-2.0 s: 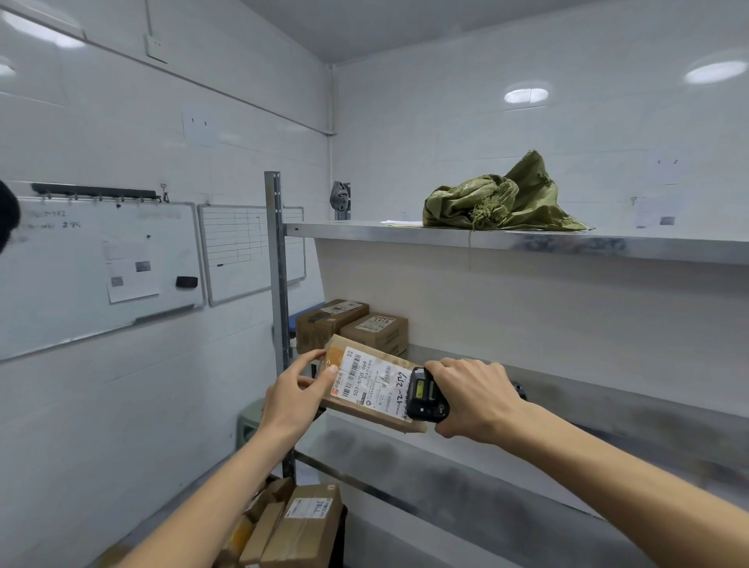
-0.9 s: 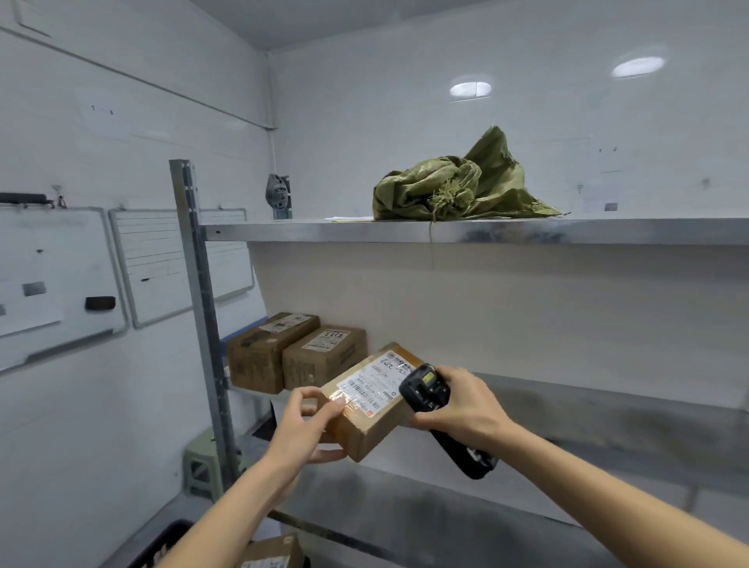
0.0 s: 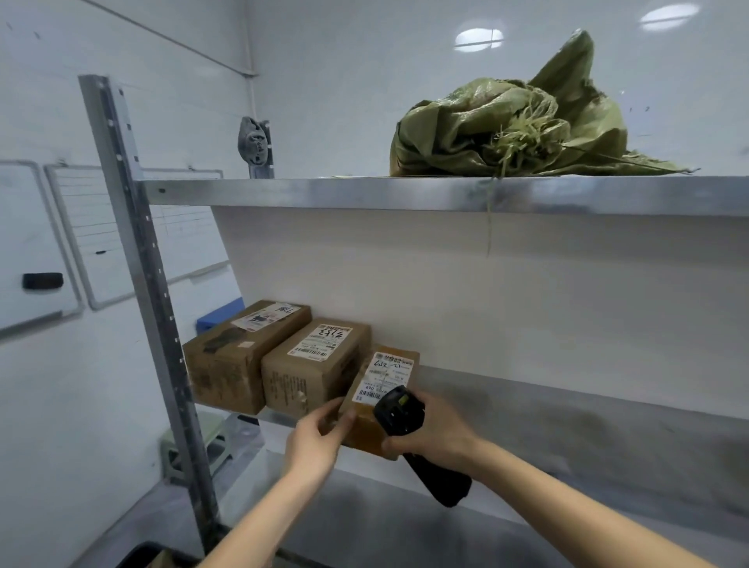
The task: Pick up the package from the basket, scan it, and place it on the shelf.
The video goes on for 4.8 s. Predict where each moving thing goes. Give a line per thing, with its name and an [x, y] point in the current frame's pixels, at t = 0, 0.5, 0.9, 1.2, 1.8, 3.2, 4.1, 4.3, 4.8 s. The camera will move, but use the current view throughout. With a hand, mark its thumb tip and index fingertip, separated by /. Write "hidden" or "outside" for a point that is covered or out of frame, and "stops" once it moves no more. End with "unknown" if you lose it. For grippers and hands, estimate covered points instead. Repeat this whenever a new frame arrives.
black handheld barcode scanner: [423, 445] [421, 416] [426, 413] [439, 418] outside outside outside outside outside
small cardboard box with orange tape: [379, 398] [379, 380] [377, 376] [385, 382] stops
left hand: [353, 407]/[345, 396] [357, 380]/[352, 381] [360, 382]/[347, 382] [351, 390]/[331, 382] outside outside outside outside outside
right hand: [384, 451]/[384, 399] [386, 417]/[391, 379] [392, 415]/[396, 378] [398, 421]/[402, 379] outside outside outside outside outside

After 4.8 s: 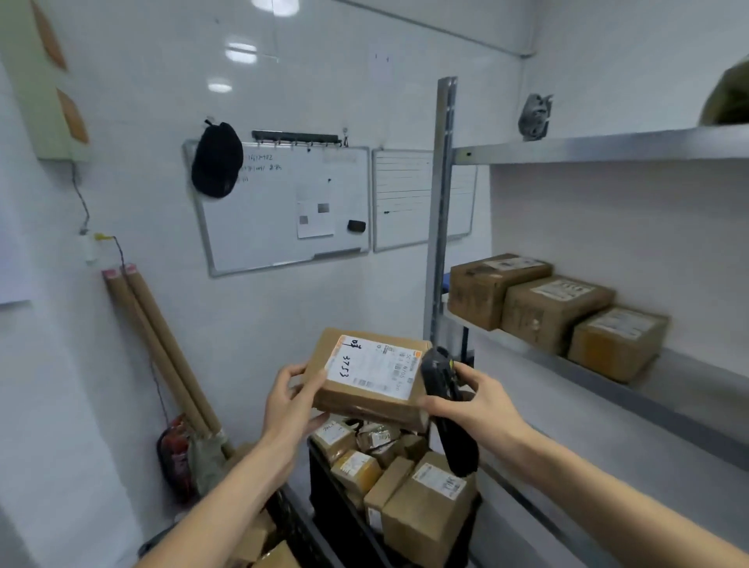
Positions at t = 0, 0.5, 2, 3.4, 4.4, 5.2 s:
black handheld barcode scanner: [449, 410] [651, 446] [743, 399] outside outside outside
brown cardboard box with label marked 3753: [372, 378] [520, 394] [575, 373] [588, 366] [733, 403] outside
left hand: [326, 375]/[317, 371] [446, 398]/[412, 339] [513, 387]/[473, 351] [527, 371]/[505, 328] [657, 403]/[625, 376] [724, 398]/[692, 372]
right hand: [416, 404]/[427, 368] [595, 428]/[593, 377] [660, 370]/[666, 327] outside outside outside

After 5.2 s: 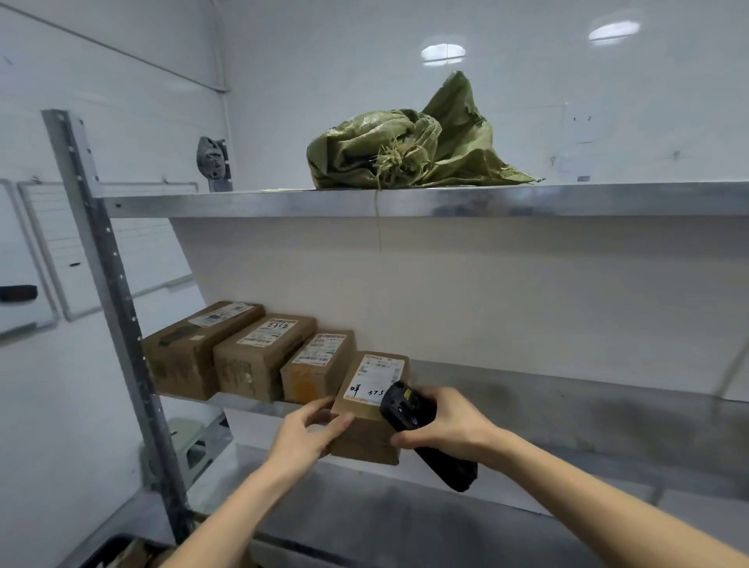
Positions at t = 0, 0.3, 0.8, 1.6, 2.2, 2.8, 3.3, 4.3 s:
black handheld barcode scanner: [428, 436] [413, 414] [410, 392] [397, 403] outside outside outside outside
brown cardboard box with label marked 3753: [369, 405] [364, 385] [364, 367] stops
left hand: [351, 412]/[338, 393] [346, 393]/[334, 378] [351, 370]/[336, 367] [320, 379]/[305, 366] outside outside outside outside
right hand: [393, 443]/[399, 415] [381, 419]/[385, 389] [382, 396]/[384, 368] [364, 409]/[372, 384] outside/[82, 546] outside outside outside

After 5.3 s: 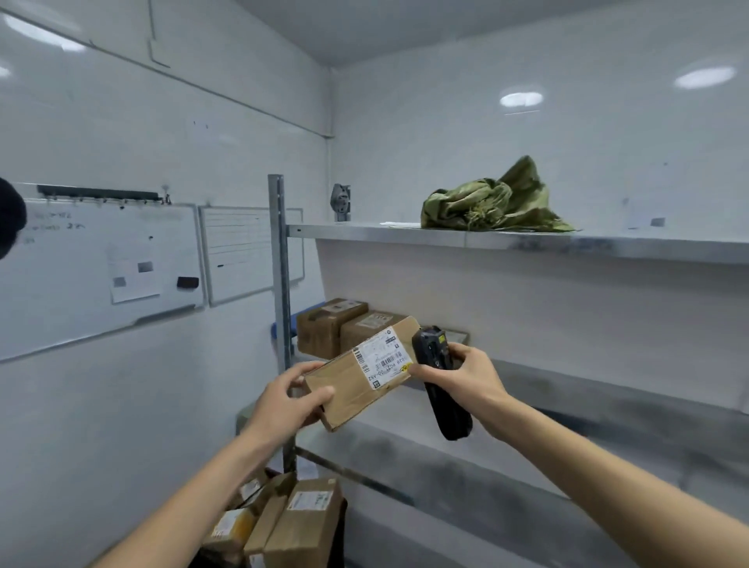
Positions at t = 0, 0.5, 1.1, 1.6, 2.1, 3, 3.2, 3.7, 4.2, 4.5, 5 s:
black handheld barcode scanner: [442, 382] [586, 383] [657, 410] [652, 413] [605, 403] [530, 400] [527, 398] [523, 385] [529, 381] [497, 376] [291, 426]
long flat cardboard box: [364, 374] [498, 382] [533, 367] [526, 363] [520, 358] [492, 373] [492, 375] [491, 365] stops
left hand: [331, 390]/[328, 368] [469, 392]/[470, 367] [511, 368]/[509, 349] [502, 363]/[502, 346] [503, 360]/[497, 346] [485, 382]/[480, 367] [485, 380]/[476, 366] [486, 370]/[474, 362] [479, 362]/[468, 358] [438, 360]/[431, 350] [219, 422]/[211, 415]
right hand: [407, 370]/[422, 358] [550, 374]/[551, 363] [624, 412]/[651, 394] [616, 423]/[650, 396] [568, 403]/[575, 386] [503, 397]/[506, 380] [503, 396]/[507, 384] [500, 383]/[503, 368] [504, 380]/[510, 366] [473, 373]/[483, 361] [260, 430]/[286, 421]

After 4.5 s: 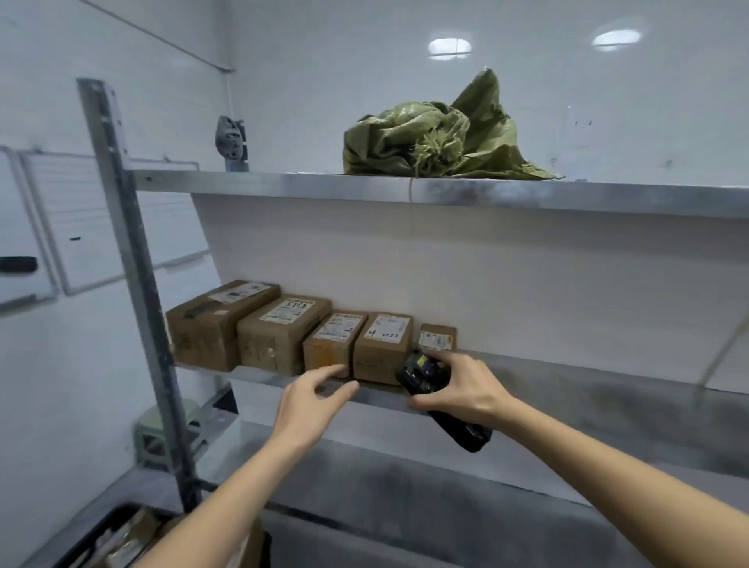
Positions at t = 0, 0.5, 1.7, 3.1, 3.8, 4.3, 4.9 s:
black handheld barcode scanner: [442, 401] outside outside outside [638, 545] outside outside
small box covered by a white label: hidden hidden outside outside [410, 520] outside [719, 462]
left hand: [355, 381]/[344, 364] outside outside outside [337, 463]/[337, 423] [624, 446]/[571, 392] [616, 422]/[579, 383]
right hand: [407, 403]/[420, 377] outside outside outside outside/[606, 505] outside outside

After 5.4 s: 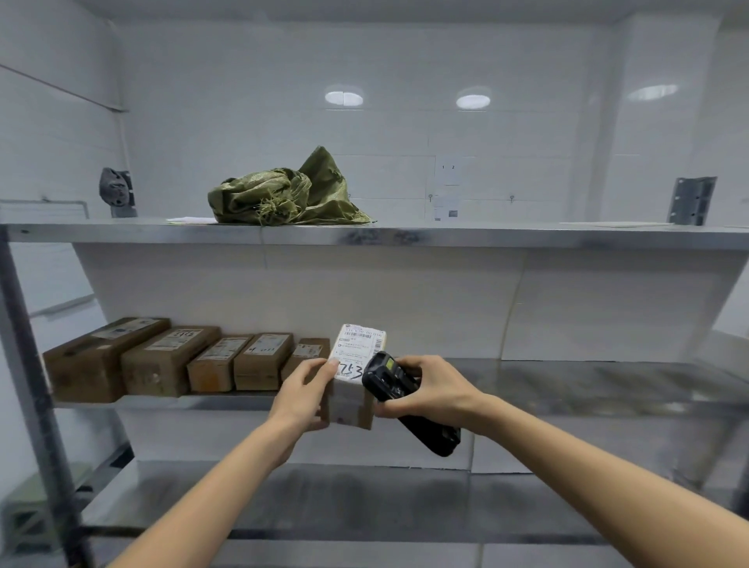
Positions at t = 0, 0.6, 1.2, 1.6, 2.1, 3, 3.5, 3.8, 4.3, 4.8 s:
black handheld barcode scanner: [411, 403] [390, 394] [379, 368] [379, 365] [389, 364] outside outside outside outside outside
small box covered by a white label: [355, 375] [353, 374] [349, 355] [349, 351] [351, 348] hidden hidden hidden hidden hidden
left hand: [334, 359]/[335, 362] [341, 377]/[337, 369] [339, 355]/[333, 353] [342, 347]/[332, 350] [331, 356]/[324, 353] outside outside outside outside outside
right hand: [377, 411]/[380, 389] [364, 396]/[365, 377] [360, 372]/[360, 358] [360, 368]/[360, 355] [368, 367]/[370, 354] outside outside outside outside outside

